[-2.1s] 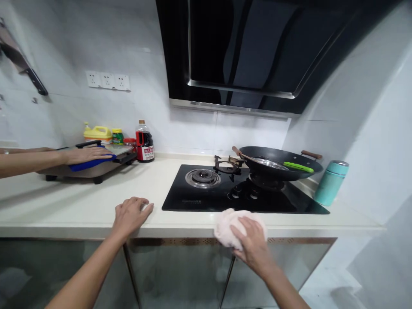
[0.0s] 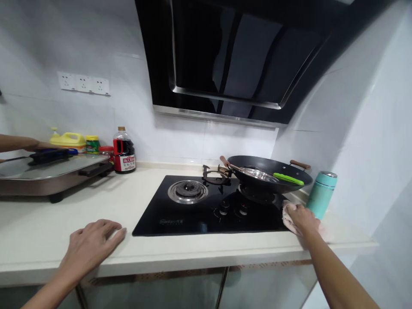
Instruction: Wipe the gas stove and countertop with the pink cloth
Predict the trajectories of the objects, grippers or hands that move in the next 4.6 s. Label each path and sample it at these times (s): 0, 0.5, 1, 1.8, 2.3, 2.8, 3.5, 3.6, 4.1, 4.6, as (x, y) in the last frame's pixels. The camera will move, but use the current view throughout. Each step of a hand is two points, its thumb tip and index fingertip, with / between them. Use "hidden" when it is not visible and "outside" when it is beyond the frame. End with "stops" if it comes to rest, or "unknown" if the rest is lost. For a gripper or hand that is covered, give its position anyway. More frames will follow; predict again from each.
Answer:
pink cloth: (251, 235) (270, 225) (281, 231) (190, 241) (271, 224) (252, 208) (233, 197) (220, 198) (179, 218) (189, 214)

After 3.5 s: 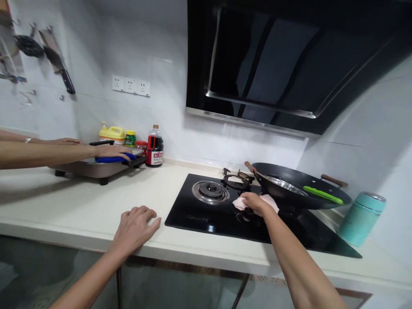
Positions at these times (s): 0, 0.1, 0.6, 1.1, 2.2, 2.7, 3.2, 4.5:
pink cloth: (256, 203) (243, 202) (205, 215) (213, 213) (278, 241) (166, 236) (264, 265) (172, 243)
right hand: (236, 200)/(237, 197) (228, 201)/(230, 199) (191, 220)/(185, 221) (207, 210)/(209, 206) (273, 240)/(274, 238) (157, 258)/(159, 240) (275, 284)/(266, 276) (184, 262)/(172, 244)

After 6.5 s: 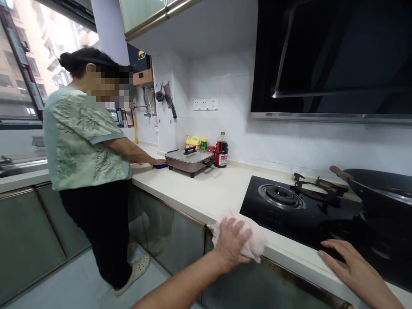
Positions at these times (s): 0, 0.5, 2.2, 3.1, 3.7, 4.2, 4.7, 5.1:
pink cloth: (241, 237) (234, 234) (234, 192) (207, 214) (273, 250) (226, 231) (203, 219) (275, 251)
left hand: (249, 264)/(249, 232) (234, 251)/(236, 225) (251, 191)/(243, 187) (216, 221)/(212, 208) (289, 283)/(281, 255) (227, 243)/(227, 237) (213, 229)/(211, 215) (294, 283)/(298, 257)

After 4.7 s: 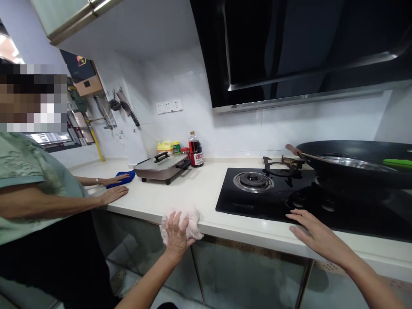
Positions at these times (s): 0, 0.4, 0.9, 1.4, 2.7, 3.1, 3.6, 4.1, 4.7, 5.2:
pink cloth: (183, 226) (253, 235) (261, 233) (236, 231) (303, 242) (227, 213) (270, 214) (366, 217) (325, 194) (326, 195)
left hand: (196, 233)/(190, 220) (272, 259)/(271, 235) (293, 259)/(292, 233) (203, 201)/(202, 197) (210, 201)/(207, 201) (208, 202)/(205, 202) stops
right hand: (291, 228)/(285, 217) (293, 224)/(286, 218) (281, 240)/(274, 222) (236, 249)/(231, 220) (316, 253)/(299, 234) (229, 205)/(223, 197) (276, 219)/(270, 208) (366, 209)/(364, 205) (321, 185)/(317, 182) (327, 184)/(333, 189)

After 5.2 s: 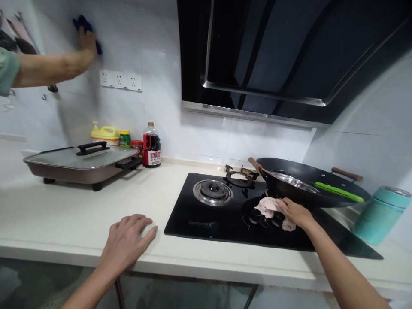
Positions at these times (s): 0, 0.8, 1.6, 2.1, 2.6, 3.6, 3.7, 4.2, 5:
pink cloth: (274, 211) (241, 198) (209, 224) (192, 208) (181, 232) (257, 209) (262, 207) (259, 209) (269, 224)
right hand: (277, 201)/(280, 206) (236, 199)/(239, 192) (210, 224)/(210, 207) (185, 206)/(188, 199) (181, 239)/(178, 224) unknown

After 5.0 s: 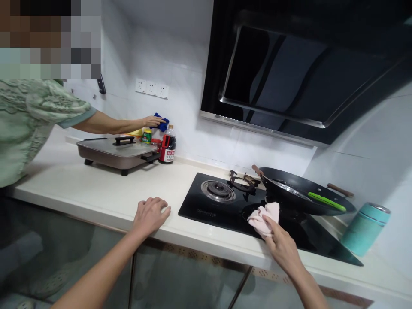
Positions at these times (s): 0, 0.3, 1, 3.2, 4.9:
pink cloth: (264, 220) (268, 225) (198, 205) (293, 240) (272, 256)
right hand: (267, 235)/(263, 218) (262, 229)/(270, 217) (196, 218)/(199, 202) (291, 242)/(288, 238) (257, 268)/(260, 252)

